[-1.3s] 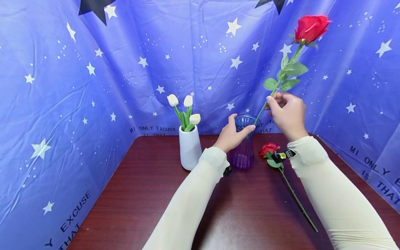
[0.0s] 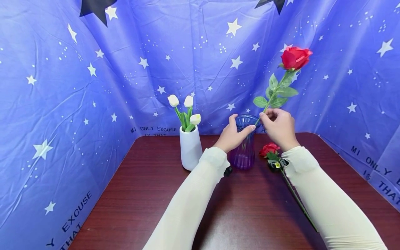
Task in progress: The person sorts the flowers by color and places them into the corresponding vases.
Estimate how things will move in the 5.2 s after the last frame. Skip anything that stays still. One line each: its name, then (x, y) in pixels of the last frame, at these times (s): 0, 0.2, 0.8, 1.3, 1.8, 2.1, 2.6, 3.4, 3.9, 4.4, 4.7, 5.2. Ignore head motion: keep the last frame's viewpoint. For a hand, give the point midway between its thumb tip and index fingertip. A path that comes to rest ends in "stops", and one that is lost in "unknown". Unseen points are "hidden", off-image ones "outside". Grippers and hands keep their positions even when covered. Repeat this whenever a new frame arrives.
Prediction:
red rose with leafy stem: (278, 86) (276, 90) (269, 96) (270, 96) (269, 97) (267, 97) (258, 98) (265, 101) stops
right hand: (266, 114) (265, 116) (262, 121) (260, 121) (260, 120) (260, 120) (259, 120) (262, 121) (268, 129) (272, 142) (275, 149) (276, 158)

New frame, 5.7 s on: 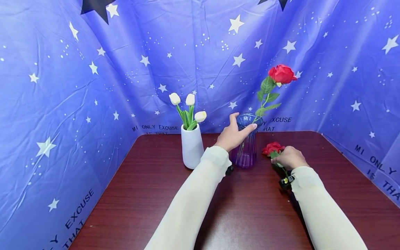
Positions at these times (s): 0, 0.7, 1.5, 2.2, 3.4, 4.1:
red rose with long bare stem: (285, 171) (286, 172) (287, 172) (292, 166) (294, 152) (295, 139)
right hand: (283, 163) (286, 165) (288, 163) (290, 150) (298, 127) (306, 118)

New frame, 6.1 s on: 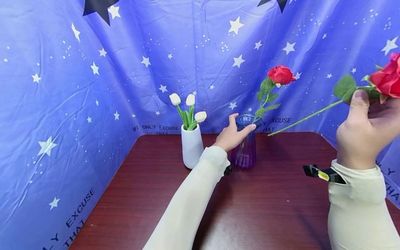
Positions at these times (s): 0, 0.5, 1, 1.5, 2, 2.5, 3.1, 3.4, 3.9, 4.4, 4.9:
red rose with long bare stem: hidden hidden (329, 88) (312, 93) (297, 98) (286, 103) (273, 110) (269, 113) (262, 118) (259, 122) (258, 123)

